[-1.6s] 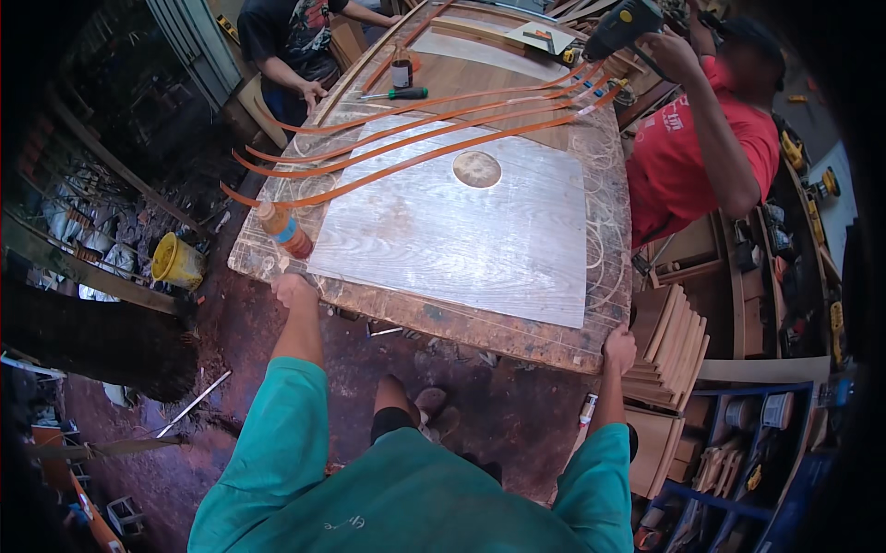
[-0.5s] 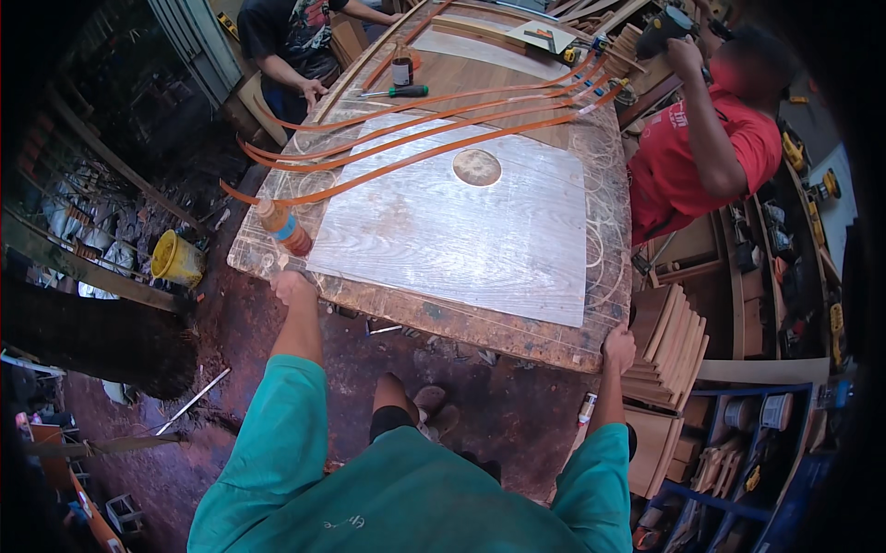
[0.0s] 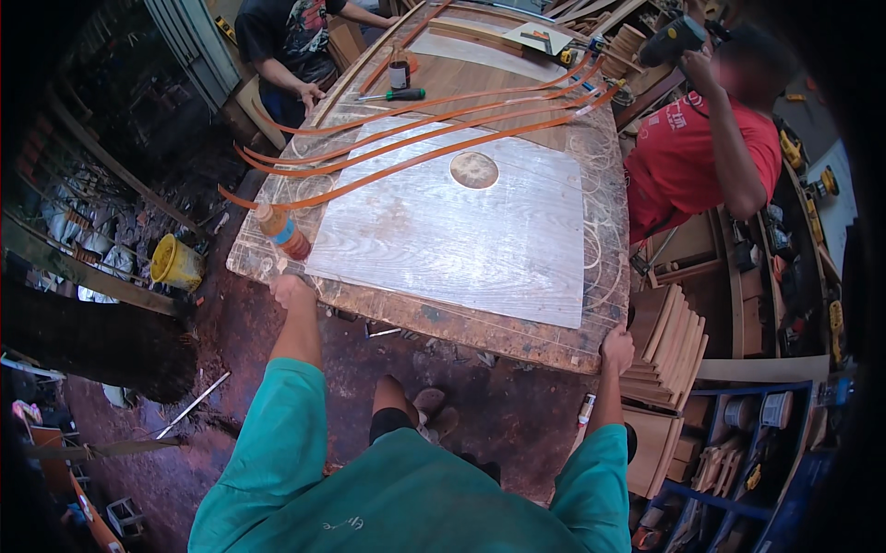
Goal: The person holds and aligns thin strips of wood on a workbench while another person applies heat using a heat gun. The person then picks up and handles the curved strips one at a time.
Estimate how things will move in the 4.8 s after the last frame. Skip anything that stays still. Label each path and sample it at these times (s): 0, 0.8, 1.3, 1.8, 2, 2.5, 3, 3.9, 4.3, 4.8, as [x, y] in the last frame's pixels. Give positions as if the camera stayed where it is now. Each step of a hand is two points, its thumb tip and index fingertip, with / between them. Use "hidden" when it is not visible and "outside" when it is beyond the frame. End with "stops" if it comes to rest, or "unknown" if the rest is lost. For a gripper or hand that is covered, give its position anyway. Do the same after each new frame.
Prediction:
plastic bottle of amber liquid with blue label: [282, 232] [282, 232] [295, 229] [280, 225] [286, 244] [439, 316] [485, 318] stops
right hand: [626, 318]/[623, 332] [640, 329]/[638, 338] [623, 323]/[625, 332] [625, 321]/[622, 333] [623, 321]/[620, 331] [624, 318]/[620, 331] [622, 319]/[619, 332] [623, 320]/[619, 335] [578, 139]/[578, 147] [621, 319]/[620, 332]

